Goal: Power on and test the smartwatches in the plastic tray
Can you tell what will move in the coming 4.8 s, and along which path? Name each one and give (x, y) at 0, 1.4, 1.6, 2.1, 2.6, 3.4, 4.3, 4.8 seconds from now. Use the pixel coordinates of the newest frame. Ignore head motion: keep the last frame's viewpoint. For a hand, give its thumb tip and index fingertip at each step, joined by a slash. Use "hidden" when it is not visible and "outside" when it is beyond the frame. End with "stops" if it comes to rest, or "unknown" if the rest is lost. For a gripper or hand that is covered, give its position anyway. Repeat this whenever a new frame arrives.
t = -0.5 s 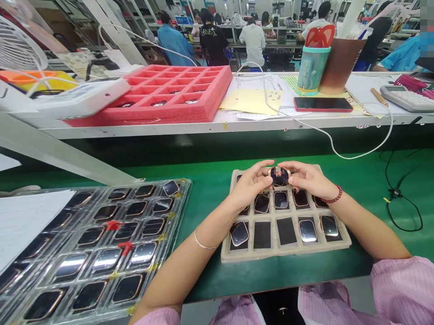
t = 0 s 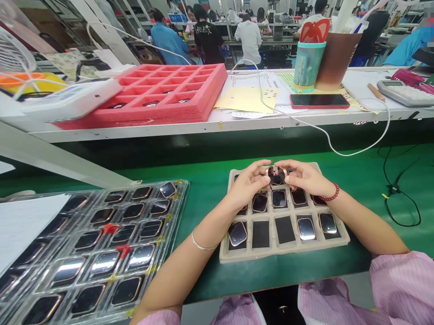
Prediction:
gold-rimmed smartwatch: (273, 174) (263, 237) stops
gold-rimmed smartwatch: (281, 174) (283, 229) stops
gold-rimmed smartwatch: (306, 228) (306, 228) (306, 228) (303, 206) (273, 173) (275, 180) (272, 181) (270, 182)
gold-rimmed smartwatch: (328, 224) hidden (330, 227) (332, 230) (295, 167) (295, 173) (296, 179) (294, 179)
left hand: (273, 177)/(271, 163) (265, 227)/(261, 235) (288, 225)/(288, 225) (308, 212)/(307, 209) (275, 173)/(277, 162) (277, 181)/(281, 171) (277, 177)/(278, 175) (278, 183)/(278, 177)
right hand: (281, 179)/(273, 167) (287, 222)/(287, 224) (319, 218)/(325, 221) (334, 230)/(336, 229) (296, 164)/(286, 158) (297, 177)/(285, 168) (292, 176)/(286, 176) (288, 183)/(285, 178)

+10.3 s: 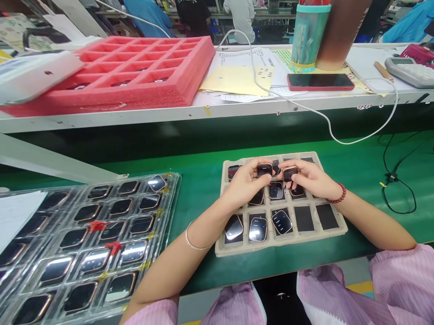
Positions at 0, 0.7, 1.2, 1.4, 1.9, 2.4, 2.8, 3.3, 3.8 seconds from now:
gold-rimmed smartwatch: (264, 170) (267, 171) (267, 171) (266, 170) (267, 167) (272, 173) (273, 172) (274, 174) (267, 170)
left hand: (272, 178)/(273, 165) (266, 185)/(276, 165) (270, 187)/(275, 162) (272, 181)/(275, 162) (271, 174)/(273, 156) (277, 177)/(275, 158) (278, 179)/(274, 161) (279, 181)/(275, 165) (274, 178)/(273, 162)
right hand: (288, 180)/(278, 169) (290, 182)/(277, 161) (288, 179)/(275, 160) (287, 177)/(277, 161) (289, 171)/(277, 154) (287, 180)/(276, 167) stops

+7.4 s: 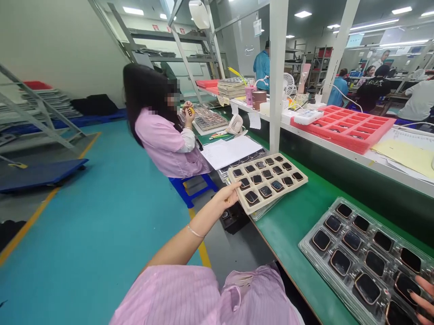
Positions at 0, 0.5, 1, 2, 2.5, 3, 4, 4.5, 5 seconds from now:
gold-rimmed smartwatch: hidden hidden (345, 209) (366, 212) (374, 215) (390, 226) (380, 228) stops
gold-rimmed smartwatch: hidden hidden (362, 222) (404, 237) (405, 239) (415, 245) (413, 247) stops
left hand: (243, 184)/(247, 179) (240, 187)/(244, 182) (248, 196)/(239, 203) (375, 218)/(370, 214) (387, 219)/(387, 217) (401, 227)/(396, 219) (384, 232)/(391, 230) (385, 234)/(393, 233) (385, 232)/(395, 234)

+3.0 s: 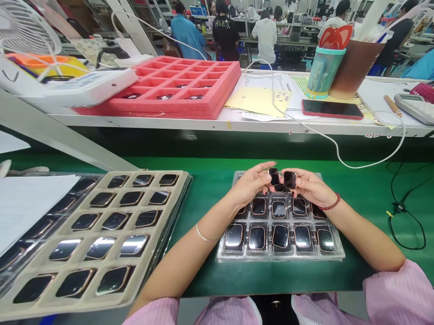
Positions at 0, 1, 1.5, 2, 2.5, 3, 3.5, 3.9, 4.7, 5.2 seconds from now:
left hand: (276, 176)/(277, 164) (273, 183)/(278, 176) (275, 183)/(279, 178) (274, 182)/(280, 177) (276, 182)/(278, 180) (269, 184)/(276, 177) (274, 181)/(276, 176) (273, 178)/(277, 176) (274, 183)/(278, 180) (274, 184)/(278, 181)
right hand: (294, 181)/(283, 172) (286, 183)/(283, 176) (285, 184)/(283, 179) unknown

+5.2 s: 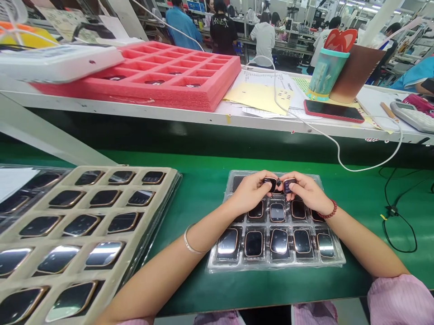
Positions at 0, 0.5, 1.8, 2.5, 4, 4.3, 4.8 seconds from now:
left hand: (273, 185)/(278, 182) (272, 188)/(277, 179) (270, 188)/(273, 177) (273, 187)/(273, 176) (274, 191)/(276, 173) (272, 190)/(276, 176) (274, 188)/(275, 179)
right hand: (285, 184)/(279, 183) (285, 189)/(280, 179) stops

